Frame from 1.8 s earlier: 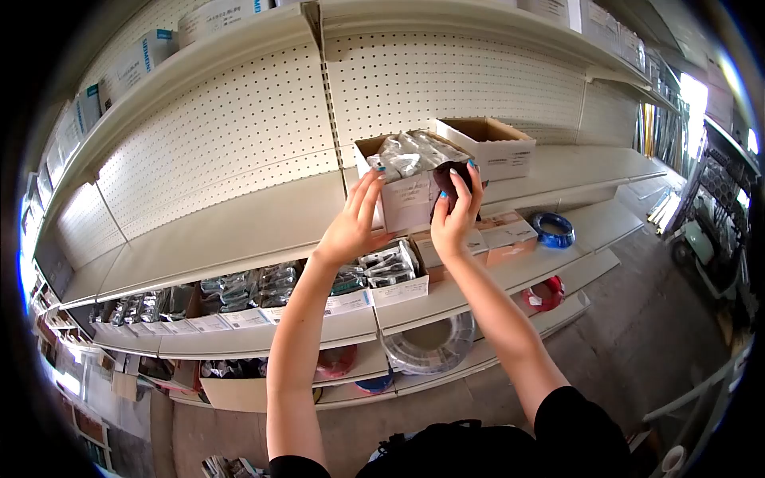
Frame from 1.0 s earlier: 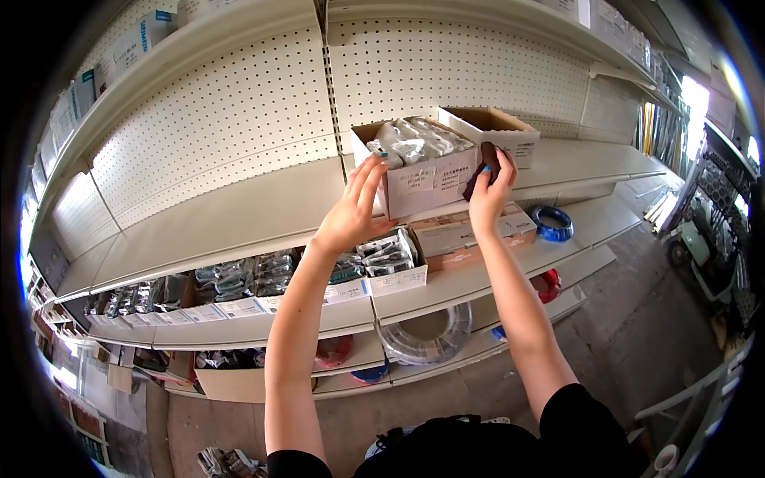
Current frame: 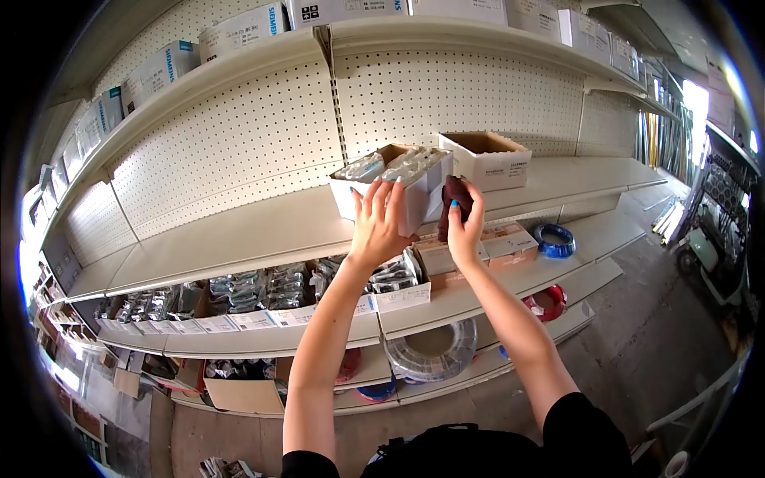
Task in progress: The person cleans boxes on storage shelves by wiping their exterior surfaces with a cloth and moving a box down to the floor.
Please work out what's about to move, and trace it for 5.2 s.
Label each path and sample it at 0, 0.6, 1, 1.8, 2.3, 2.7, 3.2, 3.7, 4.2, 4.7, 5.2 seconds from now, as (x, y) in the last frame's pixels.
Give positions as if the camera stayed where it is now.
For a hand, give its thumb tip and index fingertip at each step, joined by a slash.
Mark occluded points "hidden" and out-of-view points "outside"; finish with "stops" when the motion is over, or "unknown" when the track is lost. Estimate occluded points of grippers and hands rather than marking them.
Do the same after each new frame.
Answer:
dark brown cloth: (453, 202) (447, 186) (380, 205) (455, 182) (378, 216) (452, 182) (371, 222) (453, 180) (372, 227) (448, 183) (416, 199)
left hand: (412, 236)/(399, 183) (377, 246)/(361, 194) (378, 240)/(360, 195) (379, 245)/(360, 193) (376, 244)/(359, 195) (381, 247)/(362, 195) (375, 241)/(359, 196) (380, 248)/(361, 194) (367, 230)/(360, 194) (374, 237)/(360, 194) (376, 234)/(361, 193)
right hand: (453, 206)/(465, 184) (440, 196)/(450, 173) (371, 220)/(367, 199) (451, 189)/(460, 168) (379, 229)/(368, 216) (449, 187)/(462, 164) (365, 239)/(354, 221) (452, 185)/(466, 162) (364, 245)/(356, 228) (447, 186)/(458, 163) (405, 215)/(406, 186)

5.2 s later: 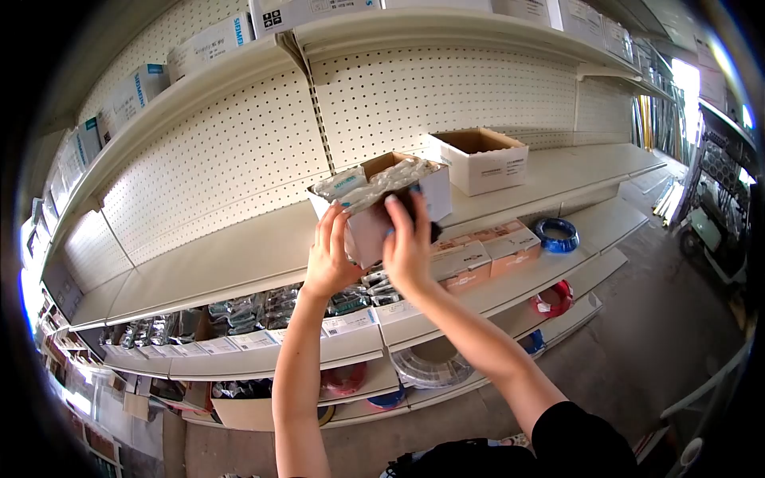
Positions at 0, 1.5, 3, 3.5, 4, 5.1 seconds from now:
open white cardboard box filled with plastic packets: (382, 203) (381, 203) (374, 207) (368, 196) (373, 193) (404, 194)
dark brown cloth: (406, 212) (395, 222) (433, 185) (422, 195) (450, 186) (397, 204)
left hand: (366, 251)/(345, 210) (361, 256)/(343, 212) (367, 262)/(348, 209) (341, 225)/(310, 186) (406, 203)/(398, 185) (387, 257)/(356, 195)
right hand: (396, 229)/(393, 198) (391, 245)/(391, 211) (436, 193)/(432, 165) (430, 207)/(419, 182) (453, 197)/(452, 166) (381, 224)/(381, 202)

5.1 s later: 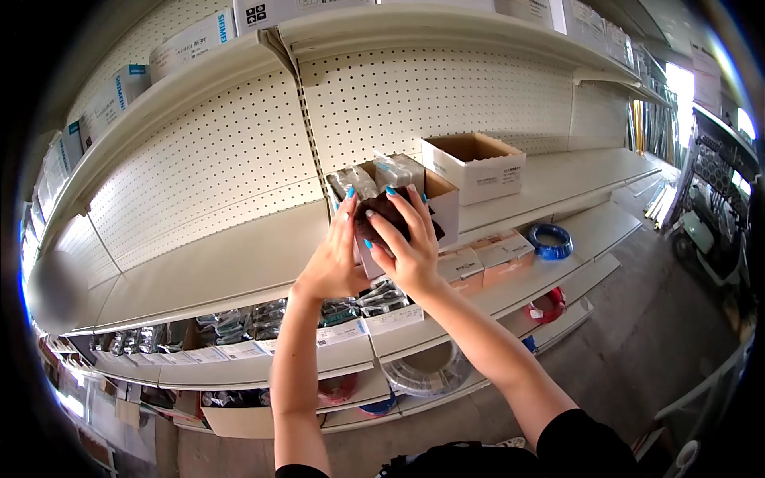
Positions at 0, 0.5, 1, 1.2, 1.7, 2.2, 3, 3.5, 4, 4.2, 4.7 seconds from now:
open white cardboard box filled with plastic packets: (396, 207) (389, 213) (388, 214) (388, 216) (383, 213) (384, 214) (378, 211) (374, 214) (378, 228) stops
dark brown cloth: (388, 219) (374, 270) (368, 245) (367, 251) (449, 206) (382, 232) (369, 239) (442, 204) (445, 225) (364, 268) (437, 227)
left hand: (377, 272)/(344, 209) (361, 266)/(345, 205) (366, 261)/(342, 207) (366, 260)/(342, 207) (373, 268)/(345, 205) (369, 266)/(347, 207) (369, 259)/(347, 211) (370, 266)/(347, 209) (364, 277)/(333, 224) (359, 272)/(333, 225) (351, 276)/(333, 224)
right hand: (371, 240)/(371, 216) (362, 289)/(355, 277) (356, 261)/(350, 243) (356, 264)/(348, 247) (444, 212)/(452, 189) (376, 241)/(363, 228) (356, 251)/(351, 233) (447, 195)/(457, 179) (437, 237)/(447, 214) (345, 286)/(334, 272) (431, 238)/(430, 218)

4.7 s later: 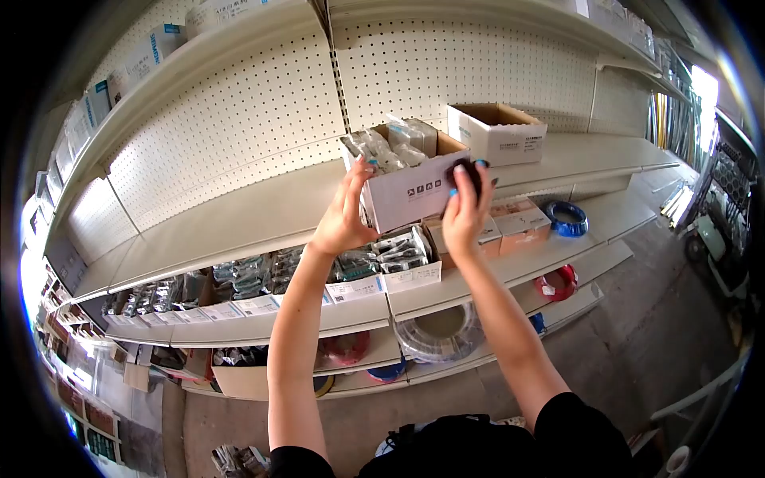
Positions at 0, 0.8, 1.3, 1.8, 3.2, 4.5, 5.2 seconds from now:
open white cardboard box filled with plastic packets: (405, 172) (403, 170) (401, 171) (401, 166) (393, 160) (411, 166) (401, 168)
dark brown cloth: (464, 179) (389, 217) (468, 169) (382, 195) (464, 168) (376, 189) (472, 150)
left hand: (378, 224)/(366, 168) (379, 212)/(360, 163) (377, 224)/(365, 166) (378, 219)/(370, 168) (432, 179)/(414, 159) (378, 206)/(366, 166) (387, 219)/(360, 159)
right hand: (457, 190)/(458, 170) (379, 230)/(363, 219) (462, 175)/(468, 153) (387, 206)/(374, 192) (471, 158)/(471, 139) (358, 209)/(348, 189) (465, 157)/(471, 134)

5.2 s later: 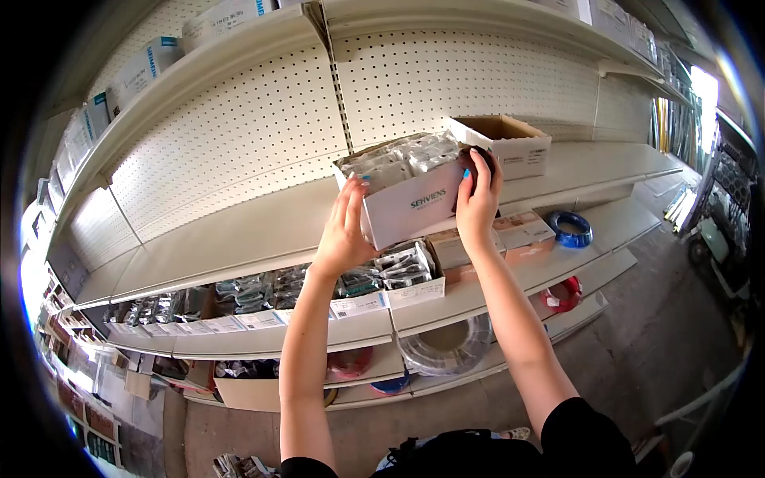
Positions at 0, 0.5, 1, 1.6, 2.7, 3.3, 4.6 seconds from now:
dark brown cloth: (476, 167) (375, 231) (480, 182) (396, 243) (496, 191) (482, 191) (456, 173)
left hand: (389, 238)/(360, 178) (373, 220)/(363, 185) (384, 238)/(361, 180) (379, 236)/(364, 184) (452, 210)/(438, 175) (411, 207)/(394, 169) (347, 193)/(330, 172)
right hand: (469, 174)/(475, 151) (364, 248)/(352, 233) (469, 189)/(477, 168) (388, 261)/(376, 245) (506, 172)/(510, 163) (478, 165)/(468, 162) (461, 146)/(467, 142)

